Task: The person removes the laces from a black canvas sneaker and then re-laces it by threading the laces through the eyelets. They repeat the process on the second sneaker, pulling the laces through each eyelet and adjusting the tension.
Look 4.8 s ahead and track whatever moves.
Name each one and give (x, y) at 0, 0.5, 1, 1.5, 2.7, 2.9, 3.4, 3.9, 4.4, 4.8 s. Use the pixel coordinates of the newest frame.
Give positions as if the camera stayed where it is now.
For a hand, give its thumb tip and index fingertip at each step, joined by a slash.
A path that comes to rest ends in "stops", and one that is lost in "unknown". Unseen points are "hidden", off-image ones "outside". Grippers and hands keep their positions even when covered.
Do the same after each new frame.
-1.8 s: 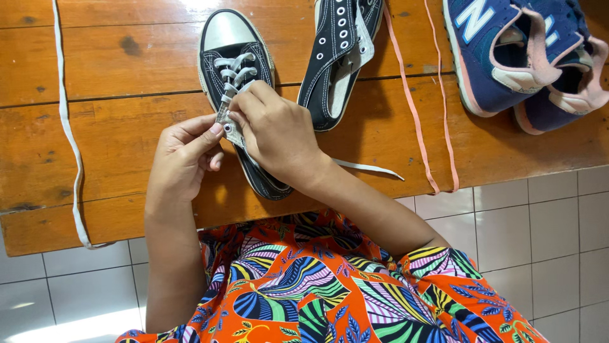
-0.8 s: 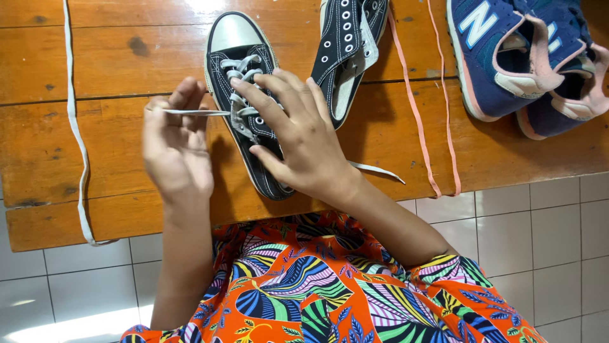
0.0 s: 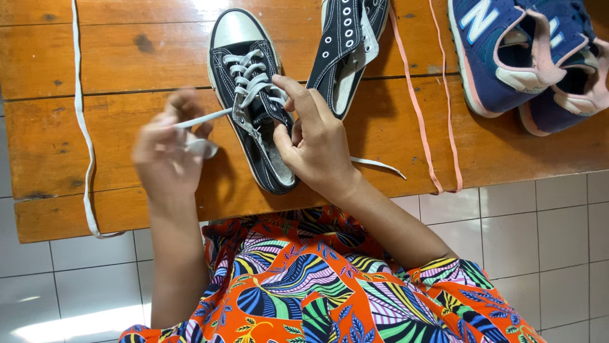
left hand: (178, 128)/(188, 122) (210, 117)/(230, 116) (220, 131)/(229, 138) (159, 124)/(203, 132) (276, 154)/(286, 106) (267, 131)/(270, 123) (241, 100)/(248, 91) (269, 109)/(267, 99) (275, 107)/(273, 101) (278, 108)/(277, 101)
right hand: (280, 127)/(277, 78) (283, 118)/(281, 71) (287, 116)/(279, 76) (265, 121)/(263, 97) (277, 136)/(290, 134) (287, 118)/(286, 100) (279, 119)/(280, 97) (288, 105)/(286, 98) (291, 106)/(283, 102) (293, 107)/(283, 101)

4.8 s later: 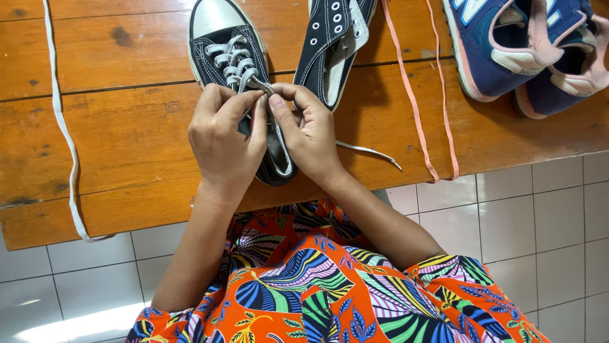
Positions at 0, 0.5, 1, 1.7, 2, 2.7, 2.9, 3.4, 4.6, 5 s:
white shoelace: (240, 74) (243, 78) (249, 87) (246, 84) (237, 82) (234, 74) (235, 73) (239, 78) (243, 85) (247, 87)
left hand: (262, 100)/(260, 92) (262, 113)/(215, 60) (254, 114)/(181, 70) (240, 106)/(233, 110) (228, 99)/(219, 114) (229, 94)/(222, 108) (231, 97)/(225, 104) (243, 128)/(229, 76) (292, 150)/(290, 151) (217, 103)/(202, 81)
right hand: (278, 98)/(267, 92) (280, 84)/(281, 83) (352, 126)/(352, 113) (352, 174)/(348, 167) (316, 166)/(312, 149) (255, 92)/(256, 80) (262, 92)/(268, 90) (259, 126)/(285, 137) (316, 120)/(339, 148) (313, 95)/(310, 112)

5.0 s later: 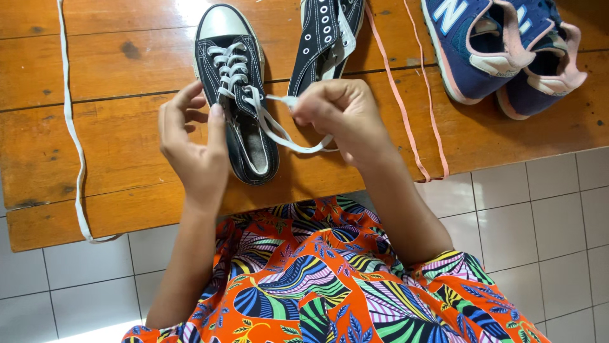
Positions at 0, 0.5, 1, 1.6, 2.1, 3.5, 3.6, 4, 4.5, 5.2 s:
black canvas sneaker: (236, 93) (235, 92) (233, 92) (235, 91) (232, 91) (233, 93) (235, 94) (235, 94) (236, 96) (201, 54)
white shoelace: (244, 91) (229, 76) (228, 76) (231, 74) (227, 82) (228, 85) (230, 85) (237, 84) (236, 83) (197, 36)
left hand: (216, 108)/(203, 88) (210, 106)/(217, 99) (205, 109)/(212, 107) (207, 109)/(213, 108) (183, 111)/(189, 107) (105, 116)/(143, 155) (104, 114)/(145, 153) (117, 111)/(150, 141) (256, 138)/(216, 96) (191, 109)/(178, 90)
right hand: (306, 97)/(303, 114) (229, 102)/(224, 88) (222, 112)/(224, 104) (223, 115)/(231, 112) (239, 115)/(220, 73) (245, 111)/(250, 77) (260, 97)/(262, 71) (295, 89)/(299, 63) (260, 150)/(262, 79) (230, 83)/(217, 5)

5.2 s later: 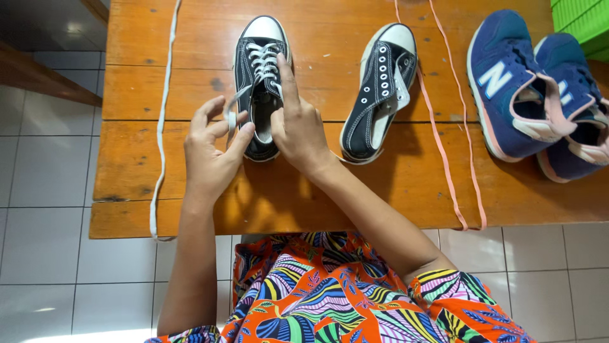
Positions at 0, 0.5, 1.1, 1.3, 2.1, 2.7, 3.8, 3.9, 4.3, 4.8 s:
black canvas sneaker: (264, 88) (249, 67) stops
white shoelace: (264, 74) (250, 62) stops
white shoelace: (161, 126) (164, 109) (195, 125) (200, 133) (380, 162) (434, 117) (463, 120) (465, 118) (490, 88) (521, 140)
left hand: (251, 128)/(243, 113) (189, 128)/(169, 113) (190, 144)/(190, 140) (228, 160)/(230, 147) (362, 160)/(356, 159) (387, 120)/(376, 124) (427, 123)/(429, 118) (425, 116)/(416, 115) (383, 94)/(373, 101) (428, 108)/(431, 104)
right hand: (282, 112)/(285, 54) (262, 94)/(269, 38) (223, 142)/(200, 101) (228, 174)/(190, 128) (392, 171)/(420, 110) (474, 110)/(478, 104) (430, 120)/(431, 92) (428, 113)/(427, 98) (514, 93)/(516, 95) (408, 110)/(417, 82)

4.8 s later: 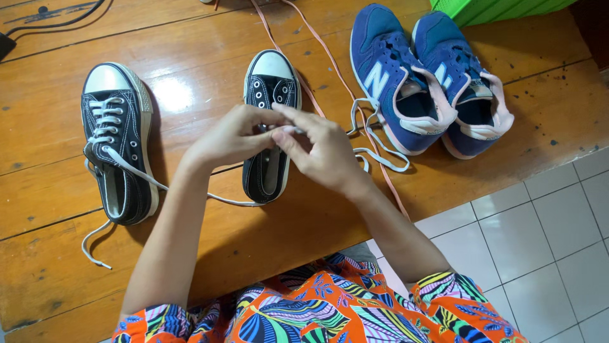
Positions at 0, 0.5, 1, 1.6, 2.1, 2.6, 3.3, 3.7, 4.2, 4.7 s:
black canvas sneaker: (270, 124) (270, 124) (270, 124) (265, 139) (249, 172) stops
white shoelace: (369, 148) (336, 131) (370, 154) (367, 143) (364, 143) (361, 142) (364, 143) stops
left hand: (292, 133)/(300, 124) (271, 131)/(273, 135) (298, 96)/(293, 93) (270, 113)/(269, 125) (254, 145)/(262, 139) (248, 140)/(257, 140) (251, 143)/(251, 135) (237, 128)/(237, 132) (245, 142)/(219, 122) (229, 138)/(223, 132)
right hand: (277, 138)/(277, 108) (340, 111)/(348, 96) (315, 119)/(302, 97) (290, 119)/(287, 116) (268, 134)/(268, 132) (265, 133)/(264, 130) (261, 139)/(264, 135) (242, 151)/(237, 124) (245, 128)/(245, 125) (240, 131)/(238, 125)

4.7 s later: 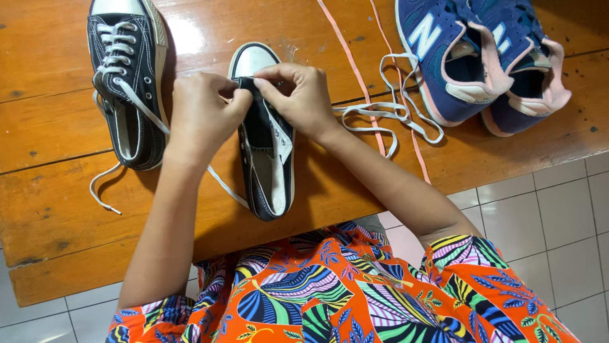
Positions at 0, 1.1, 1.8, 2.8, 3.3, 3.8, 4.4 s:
black canvas sneaker: (263, 131) (261, 133) (260, 133) (269, 126) (271, 110) (273, 106) (266, 109)
white shoelace: (395, 110) (394, 111) (383, 114) (391, 106) (268, 62) (295, 70) (294, 118)
left hand: (244, 87)/(236, 81) (226, 84)/(236, 92) (180, 64)/(196, 68) (247, 96)/(240, 84) (118, 99)/(128, 105) (158, 98)/(187, 105) (234, 116)/(262, 119)
right hand: (257, 80)/(254, 73) (246, 93)/(242, 89) (258, 88)/(258, 77) (275, 86)/(263, 74) (296, 67)/(279, 58) (292, 65)/(303, 37) (314, 158)/(291, 148)

